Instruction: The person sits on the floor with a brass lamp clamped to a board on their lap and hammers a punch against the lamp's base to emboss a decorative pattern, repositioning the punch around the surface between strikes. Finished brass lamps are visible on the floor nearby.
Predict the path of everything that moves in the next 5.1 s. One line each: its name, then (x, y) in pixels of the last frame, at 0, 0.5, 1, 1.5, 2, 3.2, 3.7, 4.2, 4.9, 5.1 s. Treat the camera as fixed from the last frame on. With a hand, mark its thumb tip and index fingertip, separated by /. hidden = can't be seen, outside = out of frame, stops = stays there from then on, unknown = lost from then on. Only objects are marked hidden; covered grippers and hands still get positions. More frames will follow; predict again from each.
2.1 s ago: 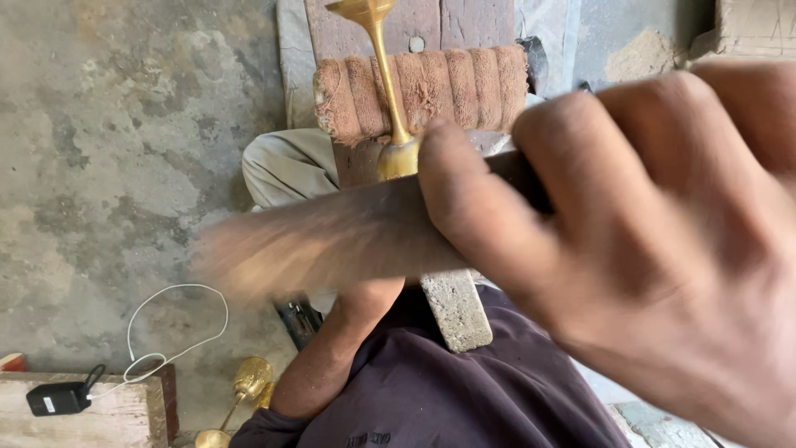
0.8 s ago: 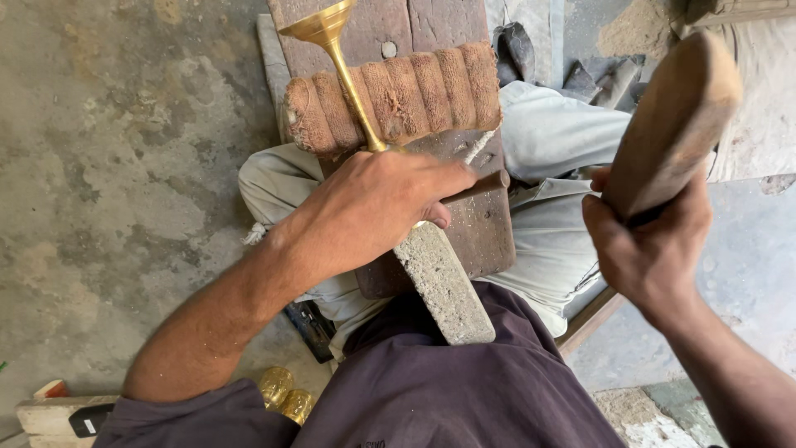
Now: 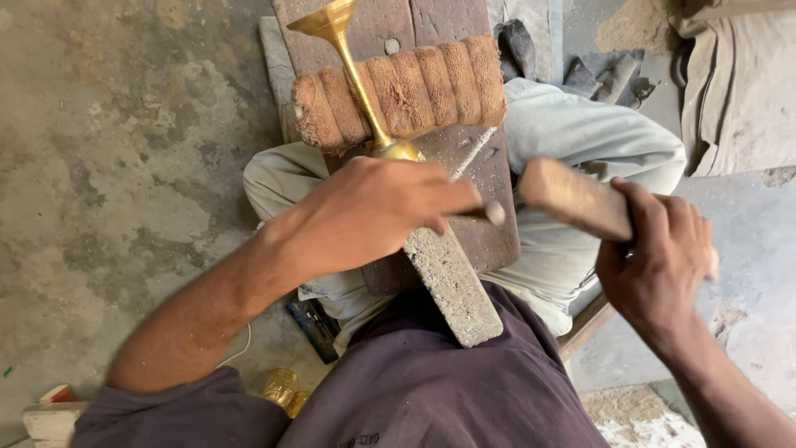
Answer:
wooden mallet stick: (616, 218) (632, 117) (587, 108) (702, 144) (557, 117) (567, 216) (441, 131) (596, 89) (596, 91) (636, 118)
metal punch: (470, 212) (383, 196) (423, 168) (488, 168) (416, 177) (326, 211) (360, 233) (398, 177) (441, 152) (474, 141)
left hand: (445, 202)/(468, 199) (418, 197)/(383, 182) (446, 193)/(426, 160) (447, 180)/(486, 155) (434, 194)/(413, 171) (365, 222)/(343, 202) (389, 245)/(367, 228) (429, 183)/(398, 158) (461, 174)/(440, 150) (470, 161)/(472, 132)
right hand: (620, 217)/(628, 180) (655, 122)/(652, 71) (662, 117)/(619, 45) (633, 194)/(673, 145) (636, 121)/(612, 45) (531, 235)/(560, 212) (406, 189)/(424, 127) (559, 154)/(585, 87) (647, 84)/(640, 34) (655, 126)/(647, 73)

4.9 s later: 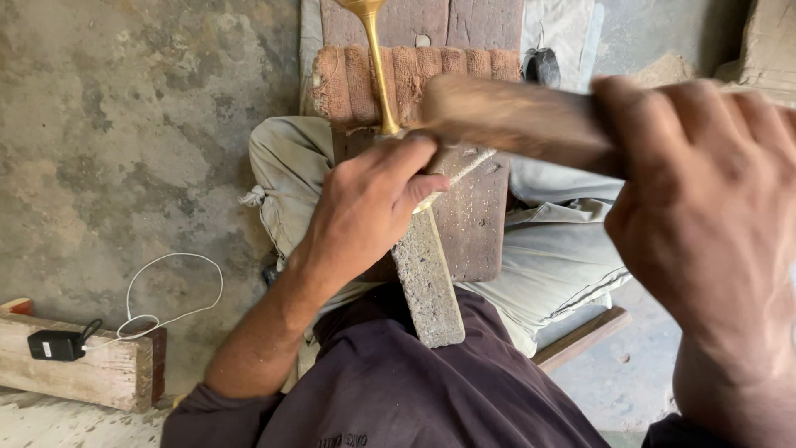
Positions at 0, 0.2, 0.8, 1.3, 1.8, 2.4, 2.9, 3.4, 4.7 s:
wooden mallet stick: (585, 131) (621, 167) (662, 172) (727, 103) (480, 146) (673, 145) (621, 131) (507, 65) (628, 81)
metal punch: (433, 156) (467, 153) (434, 141) (428, 155) (372, 196) (413, 148) (456, 161) (380, 157) (426, 138)
left hand: (447, 181)/(432, 154) (459, 171)/(467, 144) (444, 167)/(448, 135) (434, 187)/(422, 150) (396, 198)/(382, 184) (423, 171)/(413, 129) (435, 164)/(458, 140) (400, 180)/(380, 161) (435, 172)/(418, 132)
right hand: (632, 135)/(633, 86) (637, 179)/(639, 127) (605, 207)/(651, 165) (663, 157)/(696, 115) (529, 129)/(473, 54) (661, 182)/(694, 121) (639, 136)/(648, 112) (552, 85)/(539, 21) (614, 112)/(631, 56)

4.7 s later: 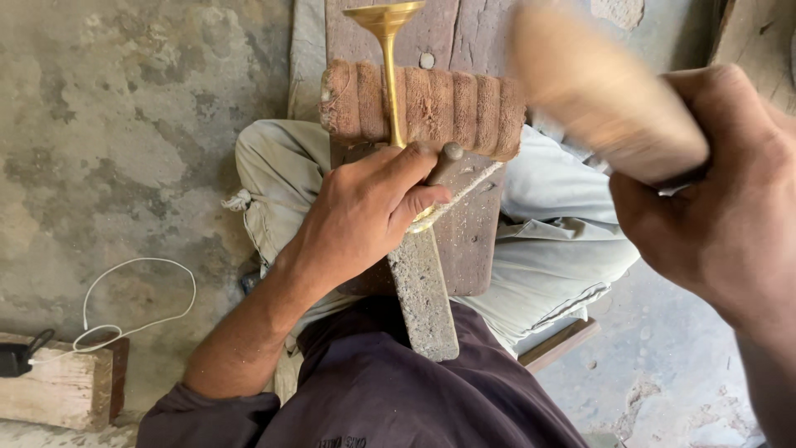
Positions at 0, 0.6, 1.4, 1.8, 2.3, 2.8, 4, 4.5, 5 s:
wooden mallet stick: (641, 131) (665, 187) (588, 254) (572, 302) (602, 307) (571, 278) (434, 131) (473, 172) (379, 148)
metal punch: (443, 167) (475, 188) (489, 203) (487, 220) (475, 236) (463, 215) (356, 190) (359, 197) (362, 192)
left hand: (450, 201)/(435, 161) (454, 206)/(474, 180) (457, 203)/(487, 198) (459, 225)/(476, 214) (451, 213)/(478, 224) (438, 201)/(468, 201) (384, 207)/(369, 200) (376, 212)/(360, 207) (363, 210)/(350, 198)
right hand: (625, 157)/(646, 109) (607, 228)/(627, 196) (568, 281)/(600, 251) (528, 307)/(555, 294) (540, 298)/(570, 284) (562, 293)/(587, 272) (505, 140)/(480, 95) (547, 189)/(501, 140) (449, 135)/(369, 70)

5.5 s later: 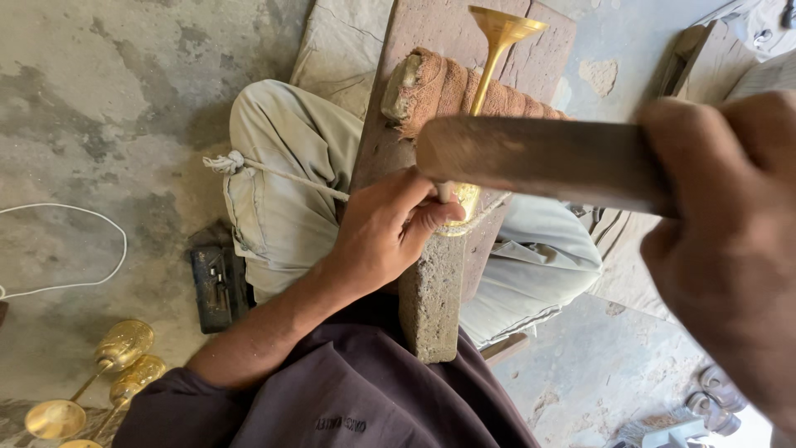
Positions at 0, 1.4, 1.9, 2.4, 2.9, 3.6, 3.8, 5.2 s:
wooden mallet stick: (609, 165) (689, 291) (662, 320) (574, 318) (552, 334) (548, 309) (583, 289) (710, 245)
metal punch: (445, 192) (499, 197) (513, 235) (491, 183) (475, 187) (481, 186) (509, 193) (481, 190)
long-stemmed brass lamp: (475, 112) (475, 112) (475, 112) (475, 112) (461, 134) (447, 129) stops
left hand: (458, 212)/(450, 194) (486, 213)/(507, 186) (480, 209)/(526, 220) (495, 215)/(497, 192) (463, 214)/(480, 172) (486, 215)/(501, 172) (504, 225)/(525, 183) (491, 214)/(486, 189)
right hand: (658, 175)/(663, 121) (658, 289)/(695, 275) (601, 311)/(619, 311) (541, 323)/(562, 320) (531, 320)/(540, 320) (525, 304)/(536, 301) (547, 296)/(565, 280) (669, 266)/(735, 229)

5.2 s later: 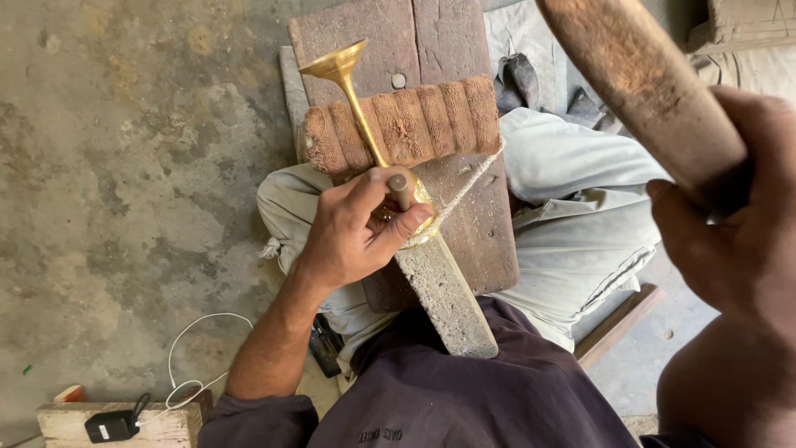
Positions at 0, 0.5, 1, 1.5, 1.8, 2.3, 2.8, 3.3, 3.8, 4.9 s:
wooden mallet stick: (678, 131) (547, 144) (571, 136) (556, 123) (529, 162) (554, 152) (593, 116) (550, 174) (557, 165) (555, 179)
metal punch: (402, 194) (398, 198) (392, 206) (395, 207) (395, 207) (394, 208) (397, 211) (397, 220) (398, 213) hidden
left hand: (424, 210)/(407, 190) (422, 214)/(401, 203) (416, 222)/(398, 205) (414, 222)/(402, 200) (415, 225)/(409, 202) (414, 224)/(404, 203) (416, 232)/(409, 205) (416, 234)/(411, 210) (415, 236)/(411, 200) (415, 241)/(415, 209)
right hand: (646, 176)/(692, 99) (610, 154)/(571, 90) (622, 161)/(593, 80) (593, 151)/(560, 70) (597, 159)/(571, 88) (598, 158)/(569, 79) (598, 169)/(587, 86) (611, 181)/(588, 109) (596, 178)/(570, 100) (608, 188)/(568, 112)

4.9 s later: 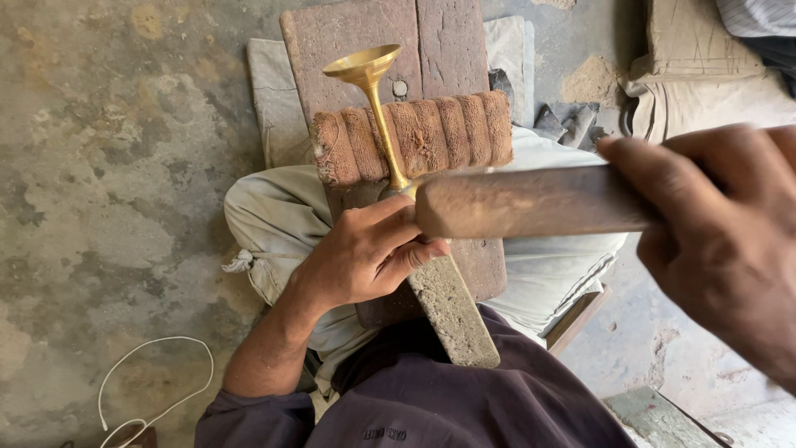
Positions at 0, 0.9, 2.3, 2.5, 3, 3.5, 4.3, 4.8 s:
wooden mallet stick: (597, 199) (589, 218) (604, 163) (594, 156) (592, 150) (677, 102) (618, 110) (655, 96)
metal punch: hidden (336, 267) (413, 227) (412, 222) (423, 217) (429, 213) (432, 209) (434, 208)
left hand: (442, 257)/(448, 225) (380, 271)/(381, 248) (439, 241)/(419, 211) (439, 237)/(419, 211) (446, 235)/(427, 200) (451, 235)/(432, 201) (449, 234)/(433, 198) (449, 236)/(439, 195)
right hand: (644, 209)/(621, 138) (609, 203)/(591, 160) (639, 183)/(640, 118) (663, 166)/(626, 102) (666, 154)/(642, 84) (650, 156)/(646, 83) (626, 132)/(605, 95) (640, 138)/(616, 96)

